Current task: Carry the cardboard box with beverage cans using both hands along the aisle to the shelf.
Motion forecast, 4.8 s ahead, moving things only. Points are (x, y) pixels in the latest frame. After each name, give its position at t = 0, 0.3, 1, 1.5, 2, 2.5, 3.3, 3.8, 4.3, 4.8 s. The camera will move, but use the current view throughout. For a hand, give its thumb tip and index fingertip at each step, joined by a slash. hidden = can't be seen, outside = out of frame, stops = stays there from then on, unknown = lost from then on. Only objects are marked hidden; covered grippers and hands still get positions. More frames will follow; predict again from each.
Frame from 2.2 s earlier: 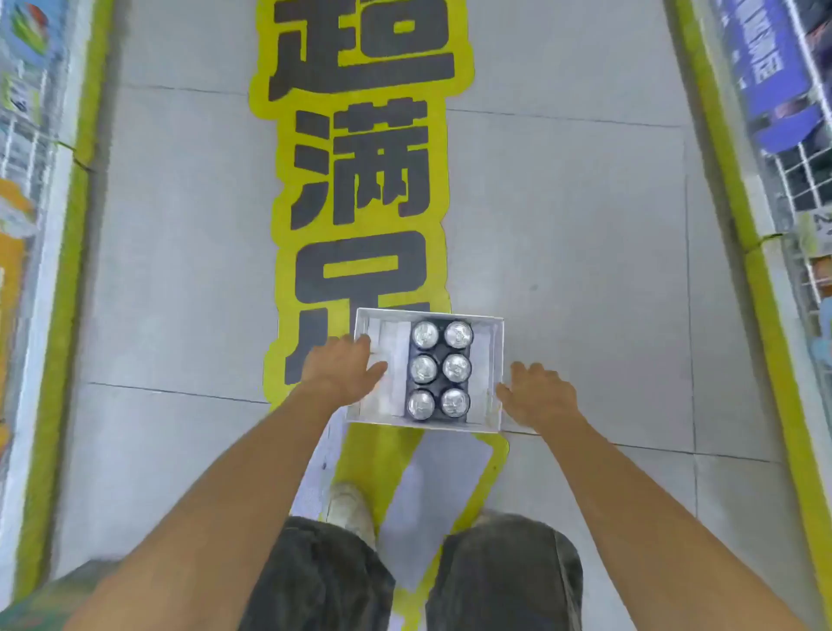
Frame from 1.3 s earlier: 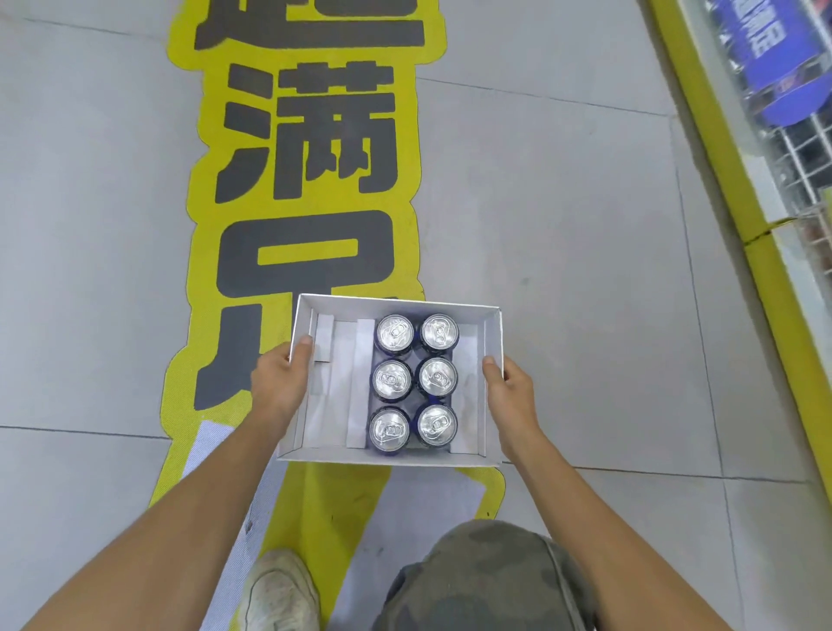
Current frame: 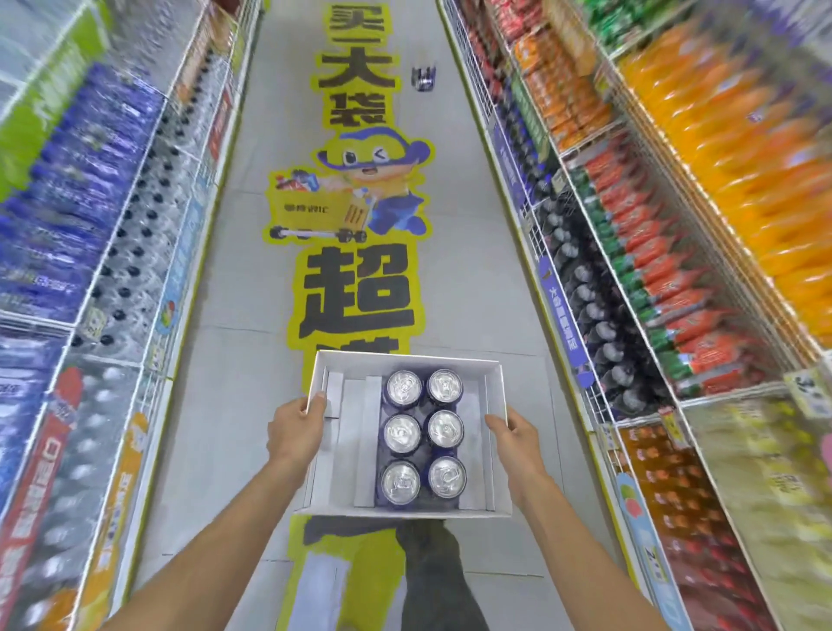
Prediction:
white cardboard box: (406, 435) (420, 312) (401, 129) (389, 29) outside outside outside outside outside (433, 82)
blue Pepsi can: (402, 433) (418, 314) (400, 131) (388, 33) outside outside outside outside outside (432, 83)
blue Pepsi can: (445, 429) (455, 311) (427, 131) (410, 33) outside outside outside outside (435, 0) (436, 90)
blue Pepsi can: (404, 388) (417, 279) (399, 109) (387, 15) outside outside outside outside outside (442, 81)
blue Pepsi can: (445, 386) (452, 277) (424, 110) (407, 16) outside outside outside outside (448, 1) (446, 90)
blue Pepsi can: (399, 483) (421, 350) (402, 150) (390, 47) outside outside outside outside outside (422, 85)
blue Pepsi can: (446, 477) (458, 347) (430, 151) (412, 48) outside outside outside outside (421, 2) (424, 93)
left hand: (317, 394)/(308, 426) (343, 287)/(340, 307) (347, 116)/(350, 134) (346, 13)/(346, 30) outside outside outside outside outside (438, 68)/(431, 73)
right hand: (487, 420)/(477, 408) (490, 305)/(481, 295) (453, 118)/(447, 114) (431, 23)/(425, 19) outside outside outside outside (438, 2)/outside (438, 93)/(440, 91)

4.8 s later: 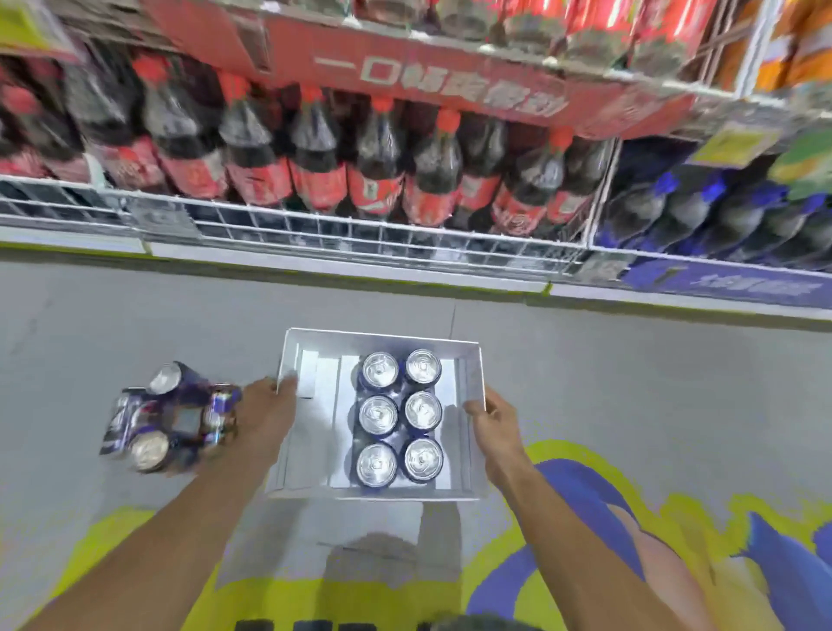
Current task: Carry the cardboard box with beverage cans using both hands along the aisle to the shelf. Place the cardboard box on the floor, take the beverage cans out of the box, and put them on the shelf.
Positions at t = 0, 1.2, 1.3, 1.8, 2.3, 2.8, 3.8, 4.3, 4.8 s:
white cardboard box: (378, 414) (379, 390) (379, 390) (380, 380) stops
blue Pepsi can: (378, 415) (378, 390) (378, 391) (381, 391) (381, 391) (380, 380) hidden hidden hidden
blue Pepsi can: (422, 410) (415, 386) (415, 386) (413, 386) (413, 386) (417, 378) hidden hidden hidden
blue Pepsi can: (378, 371) (380, 354) stops
blue Pepsi can: (421, 367) (415, 351) stops
blue Pepsi can: (376, 464) (377, 430) stops
blue Pepsi can: (422, 459) (416, 424) stops
left hand: (293, 372)/(294, 404) (308, 357)/(307, 378) (318, 357)/(301, 362) (381, 398)/(362, 376) (392, 400)/(363, 386) (394, 398)/(372, 377) unknown
right hand: (468, 409)/(455, 395) (458, 384)/(444, 377) (454, 383)/(446, 373) (422, 393)/(437, 359) (406, 396)/(426, 388) (403, 395)/(420, 380) unknown

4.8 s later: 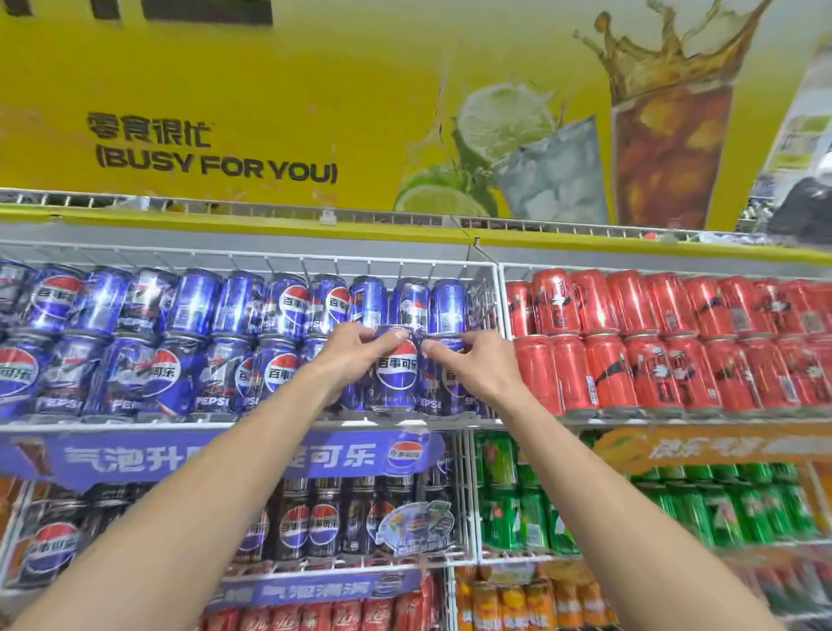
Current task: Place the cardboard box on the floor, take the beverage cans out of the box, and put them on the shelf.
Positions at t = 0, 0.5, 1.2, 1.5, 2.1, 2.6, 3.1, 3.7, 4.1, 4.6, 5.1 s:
left hand: (416, 326)/(393, 353) (403, 337)/(367, 360) (405, 338)/(363, 361) (389, 369)/(359, 349) outside/(231, 589) outside outside outside outside outside outside
right hand: (424, 340)/(452, 360) (418, 341)/(460, 369) (420, 340)/(460, 370) (429, 358)/(461, 355) outside/(339, 546) outside outside outside outside outside outside

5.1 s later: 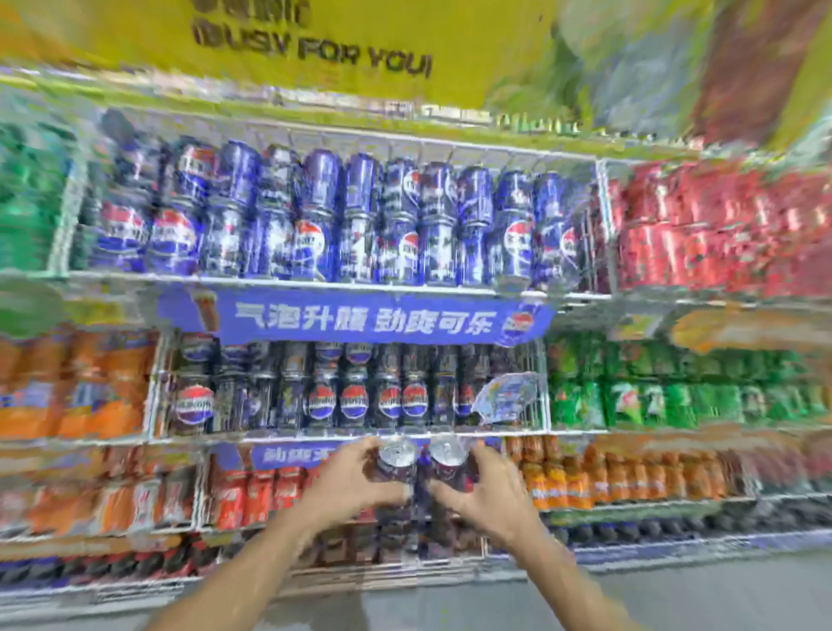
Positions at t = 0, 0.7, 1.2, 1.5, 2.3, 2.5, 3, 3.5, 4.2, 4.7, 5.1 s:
blue Pepsi can: (395, 479) (445, 229) (425, 239) (430, 234) (427, 240) stops
blue Pepsi can: (447, 476) (491, 234) (469, 247) stops
left hand: (402, 506)/(395, 467) (475, 207)/(421, 206) (451, 219)/(410, 237) (463, 212)/(416, 236) (442, 226)/(410, 226) (436, 260)/(413, 220) (337, 398)/(313, 350) (274, 583)/(249, 553) outside outside outside
right hand: (430, 482)/(455, 470) (476, 212)/(516, 243) (450, 228)/(501, 238) (458, 233)/(500, 238) (476, 219)/(503, 234) (479, 228)/(493, 222) (384, 363)/(413, 313) (308, 572)/(331, 520) outside outside outside

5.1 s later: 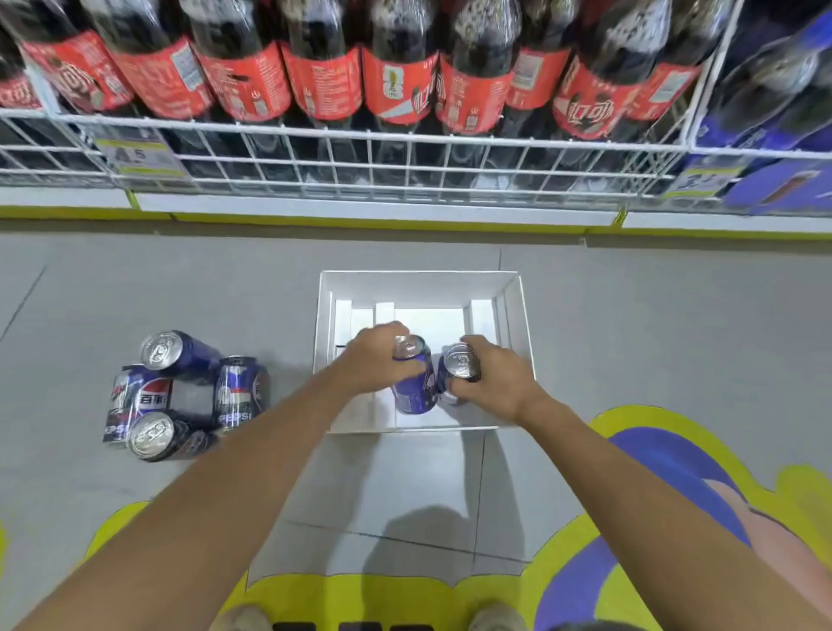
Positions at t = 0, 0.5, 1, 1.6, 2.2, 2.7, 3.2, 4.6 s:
blue Pepsi can: (412, 373) (408, 206) hidden hidden hidden hidden hidden hidden
blue Pepsi can: (458, 371) (496, 248) hidden hidden hidden hidden hidden hidden
left hand: (425, 367)/(411, 350) (431, 295)/(402, 245) unknown
right hand: (450, 385)/(463, 344) (470, 261)/(483, 249) unknown

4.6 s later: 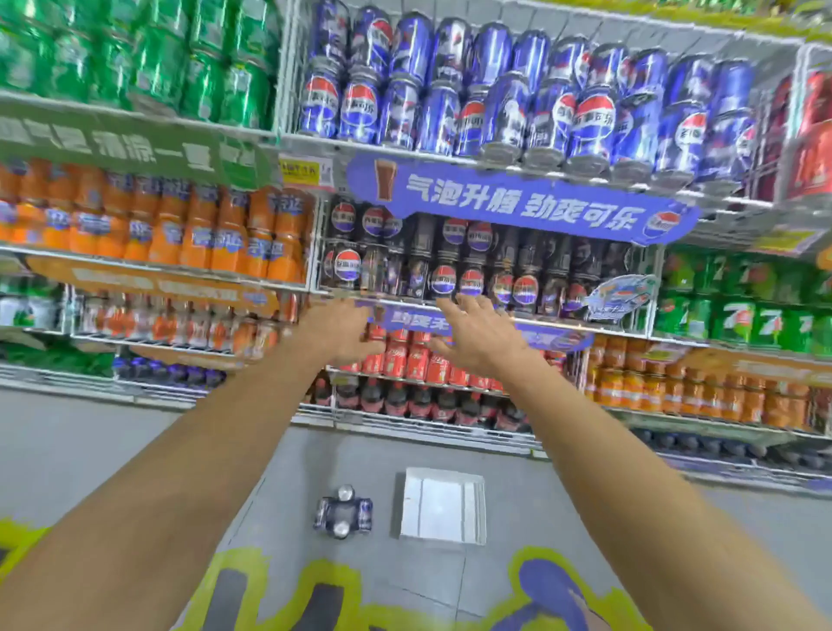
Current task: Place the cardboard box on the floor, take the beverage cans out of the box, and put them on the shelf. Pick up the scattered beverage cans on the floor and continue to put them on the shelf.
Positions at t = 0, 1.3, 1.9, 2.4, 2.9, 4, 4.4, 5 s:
blue Pepsi can: (325, 514) (325, 514) (322, 517) (319, 514) (318, 417) (400, 99) (408, 103) (416, 102)
blue Pepsi can: (363, 514) (363, 514) (360, 518) (363, 511) (348, 421) (450, 99) (454, 106) (458, 106)
left hand: (388, 346)/(364, 324) (305, 525)/(292, 517) (328, 509)/(314, 508) (328, 506)/(314, 509) (329, 411)/(316, 409) (423, 73)/(390, 66) (428, 79)/(404, 96) (437, 80)/(416, 91)
right hand: (426, 338)/(443, 300) (347, 527)/(362, 521) (356, 513)/(371, 510) (355, 507)/(370, 505) (337, 422)/(361, 407) (431, 84)/(476, 73) (436, 96)/(468, 99) (451, 88)/(478, 95)

